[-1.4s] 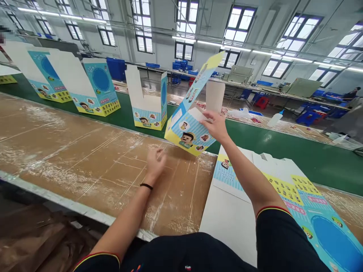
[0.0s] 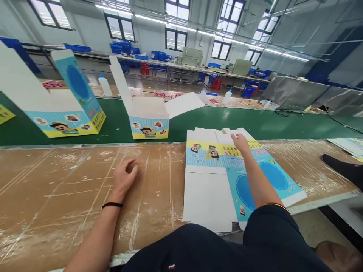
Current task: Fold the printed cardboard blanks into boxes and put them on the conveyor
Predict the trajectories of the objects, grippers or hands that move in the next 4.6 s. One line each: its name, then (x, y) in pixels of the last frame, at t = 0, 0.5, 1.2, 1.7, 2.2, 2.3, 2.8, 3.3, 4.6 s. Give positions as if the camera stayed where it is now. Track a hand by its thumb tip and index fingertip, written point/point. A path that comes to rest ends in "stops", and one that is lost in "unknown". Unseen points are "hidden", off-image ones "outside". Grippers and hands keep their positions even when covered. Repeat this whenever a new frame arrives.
blue and yellow printed box blank: (230, 172) (233, 174) (225, 161) (173, 114) hidden hidden (116, 207) (137, 181) (153, 165)
left hand: (136, 166)/(136, 163) (193, 165)/(195, 161) (164, 153)/(163, 141) outside outside outside/(32, 115) (141, 140)/(138, 121) (115, 130)/(143, 124) (135, 147)/(124, 136)
right hand: (230, 135)/(231, 137) (240, 148)/(249, 155) (250, 132)/(246, 135) unknown

